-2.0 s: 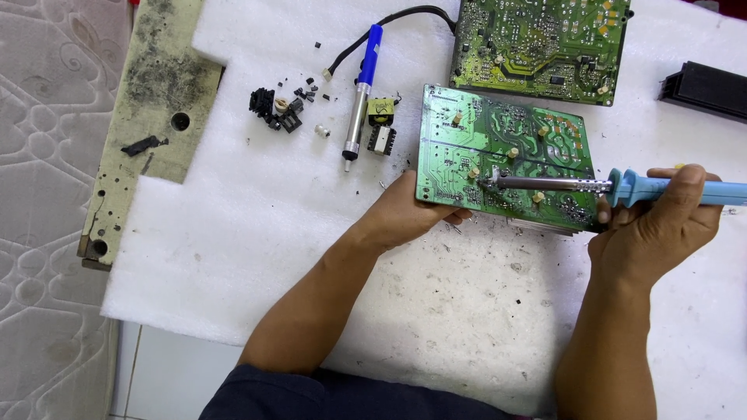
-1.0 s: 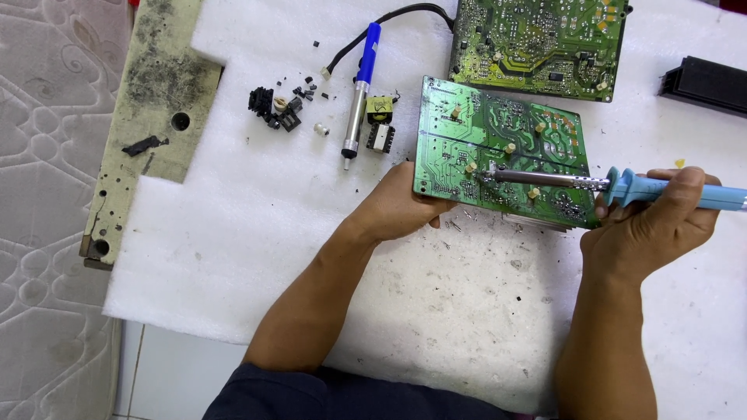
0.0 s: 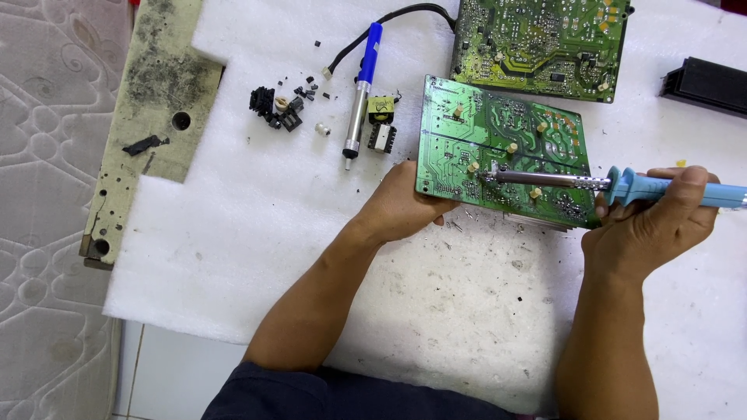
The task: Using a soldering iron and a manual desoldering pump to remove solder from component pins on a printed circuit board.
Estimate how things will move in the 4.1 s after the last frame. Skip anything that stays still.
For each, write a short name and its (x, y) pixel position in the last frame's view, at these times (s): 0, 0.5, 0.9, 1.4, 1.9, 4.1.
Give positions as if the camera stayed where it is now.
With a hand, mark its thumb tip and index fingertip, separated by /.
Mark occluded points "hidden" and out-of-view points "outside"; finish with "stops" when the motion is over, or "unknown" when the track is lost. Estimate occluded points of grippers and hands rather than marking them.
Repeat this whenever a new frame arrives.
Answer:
light blue soldering iron: (623, 186) (620, 185) (617, 188) (642, 187) (654, 176) outside
bright green circuit board with a black dividing line: (504, 152) (501, 151) (500, 152) (498, 158) (498, 158) (553, 76)
small black and yellow transformer: hidden hidden hidden (412, 227) (370, 120) hidden
left hand: (465, 199)/(467, 178) (460, 205)/(468, 189) (467, 199)/(467, 204) (405, 239)/(391, 240) (378, 131)/(358, 90) (456, 48)/(503, 18)
right hand: (696, 173)/(652, 189) (686, 169)/(649, 185) (683, 176)/(647, 187) (718, 185)/(670, 189) (713, 178)/(684, 177) outside

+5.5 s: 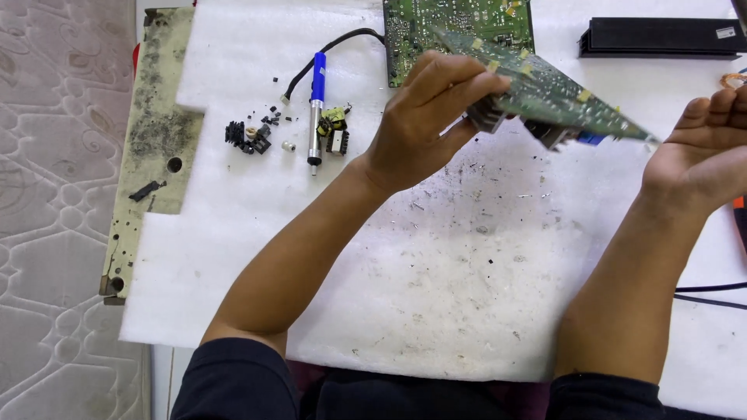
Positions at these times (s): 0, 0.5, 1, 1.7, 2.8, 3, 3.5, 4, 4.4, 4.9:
light blue soldering iron: hidden (685, 81) (585, 86) (553, 73) (552, 88) (554, 89) (562, 80) (557, 76) (577, 74) (633, 97)
bright green circuit board with a black dividing line: (543, 96) (479, 123) (470, 125) (460, 110) (464, 107) (464, 107) (466, 105) (461, 96) (455, 100) (455, 100)
blue and silver desoldering pump: (316, 111) (316, 111) (316, 111) (316, 111) (282, 85) (322, 93) (388, 136) (380, 137) (360, 109) (367, 77)
left hand: (495, 107)/(500, 79) (390, 137)/(418, 122) (401, 182)/(391, 134) (396, 186)/(391, 141) (298, 82)/(296, 78) (340, 96)/(341, 84) (405, 150)/(406, 128) (404, 157)/(394, 147) (354, 105)/(374, 101) (357, 59)/(375, 55)
right hand: outside (713, 110)/(700, 117) (644, 85)/(604, 82) (609, 72)/(571, 69) (611, 90)/(576, 85) (613, 94)/(577, 84) (626, 88)/(585, 77) (619, 85)/(580, 72) (639, 75)/(597, 69) (710, 53)/(655, 80)

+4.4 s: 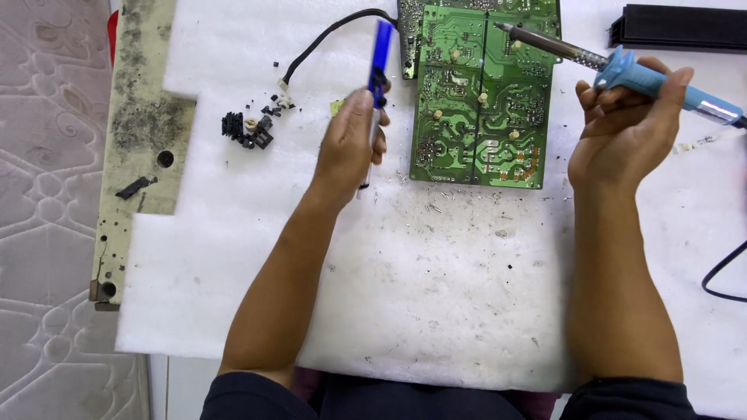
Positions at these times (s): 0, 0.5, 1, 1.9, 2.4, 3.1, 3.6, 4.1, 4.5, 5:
light blue soldering iron: (617, 70) (677, 98) (630, 136) (624, 135) (623, 134) (619, 131) (618, 132) (618, 133) (613, 131) (611, 128)
blue and silver desoldering pump: (375, 103) (387, 68) (380, 91) (411, 109) (413, 112) (415, 113) (400, 98) (409, 98) (418, 101) (432, 113)
left hand: (369, 99)/(389, 92) (377, 48)/(395, 43) (330, 75)/(402, 81) (413, 100)/(439, 128) (416, 104)/(442, 131) (420, 107)/(443, 134) (403, 95)/(421, 68) (418, 94)/(431, 65) (424, 99)/(438, 76) (449, 109)/(453, 84)
right hand: (691, 75)/(639, 65) outside/(703, 80) (712, 97)/(656, 117) (664, 92)/(653, 117) (665, 91)/(654, 116) (644, 90)/(644, 108) (639, 98)/(642, 112) (637, 99)/(638, 113) (634, 95)/(632, 110) (631, 92)/(627, 107)

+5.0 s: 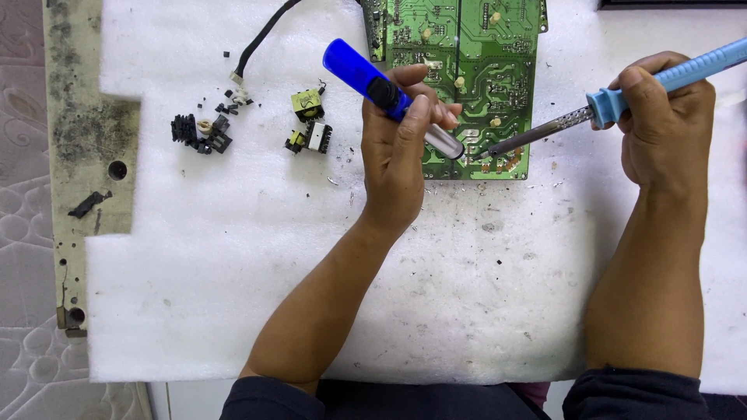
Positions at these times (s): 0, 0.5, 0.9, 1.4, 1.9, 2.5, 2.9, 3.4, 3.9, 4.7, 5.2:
light blue soldering iron: (605, 107) (606, 110) (605, 111) (608, 112) (665, 87) (623, 103) (608, 106) (597, 109) (599, 109) (604, 117) (603, 123)
blue and silver desoldering pump: (404, 110) (417, 115) (418, 115) (428, 117) (410, 116) (293, 104) (326, 105) (374, 110) (375, 111) (383, 98) (381, 103)
left hand: (422, 105)/(424, 75) (434, 111)/(438, 79) (435, 110)/(440, 81) (446, 115)/(452, 86) (430, 114)/(452, 113) (266, 77)/(278, 32) (310, 81)/(330, 59) (392, 101)/(396, 71) (392, 101)/(398, 75) (404, 89)/(396, 43) (393, 95)/(388, 50)
right hand: (627, 66)/(622, 83) (624, 71)/(621, 87) (622, 75)/(619, 84) (639, 70)/(623, 91) (735, 44)/(686, 76) (679, 59)/(640, 87) (657, 55)/(623, 91) (640, 58)/(612, 90) (640, 58)/(616, 90) (626, 78)/(638, 99) (627, 85)/(640, 97)

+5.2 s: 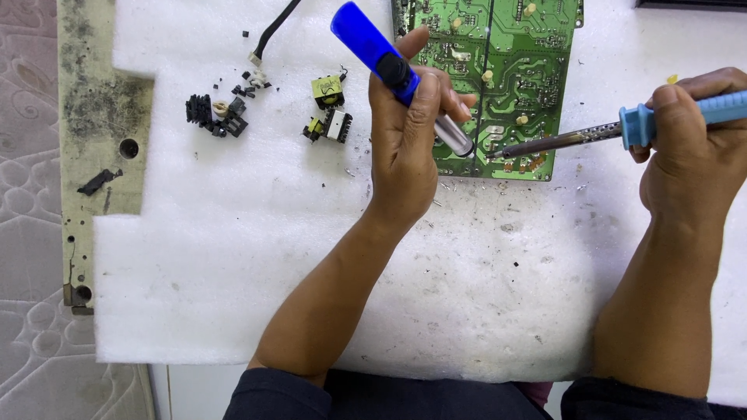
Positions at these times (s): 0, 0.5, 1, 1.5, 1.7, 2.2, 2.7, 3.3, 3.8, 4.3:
light blue soldering iron: (636, 126) (637, 120) (639, 118) (638, 118) (640, 120) (638, 121) (636, 123) (634, 125) (721, 100) (641, 114)
blue and silver desoldering pump: (412, 93) (419, 97) (405, 91) (407, 93) (416, 94) (422, 98) (430, 104) (438, 107) (479, 115) (344, 101)
left hand: (427, 86)/(423, 37) (441, 94)/(432, 40) (425, 85)/(416, 38) (423, 88)/(421, 38) (429, 89)/(430, 41) (443, 95)/(436, 44) (450, 101)/(445, 51) (459, 107)/(455, 58) (508, 125)/(517, 80) (315, 63)/(361, 53)
right hand: (666, 87)/(679, 101) (664, 79)/(684, 99) (660, 83)/(680, 94) (656, 84)/(677, 93) (657, 87)/(678, 96) (658, 89)/(676, 98) (653, 91)/(668, 103) (651, 91)/(674, 104) outside/(742, 90) (683, 66)/(660, 96)

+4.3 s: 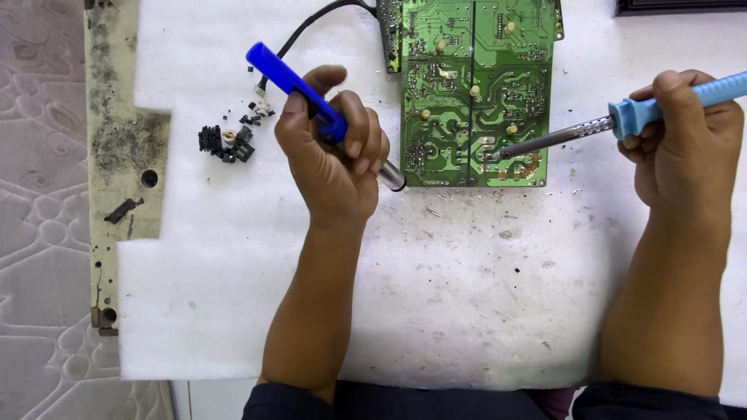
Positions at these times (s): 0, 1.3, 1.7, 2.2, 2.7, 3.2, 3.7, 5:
light blue soldering iron: (627, 118) (629, 120) (625, 115) (623, 115) (626, 120) (622, 132) (614, 142) (614, 145)
blue and silver desoldering pump: (334, 126) (381, 107) (390, 111) (396, 113) (402, 111) (409, 108) (408, 110) (413, 112)
left hand: (305, 94)/(346, 83) (399, 103)/(388, 65) (404, 112)/(397, 70) (411, 113)/(406, 75) (416, 111)/(405, 67) (423, 108)/(411, 62) (422, 110)/(414, 66) (428, 111)/(419, 67)
right hand: (661, 70)/(643, 100) (663, 72)/(647, 102) (663, 67)/(643, 100) (661, 66)/(638, 99) (655, 76)/(665, 101) (656, 90)/(667, 113) (646, 104)/(665, 125) (635, 109)/(663, 127)

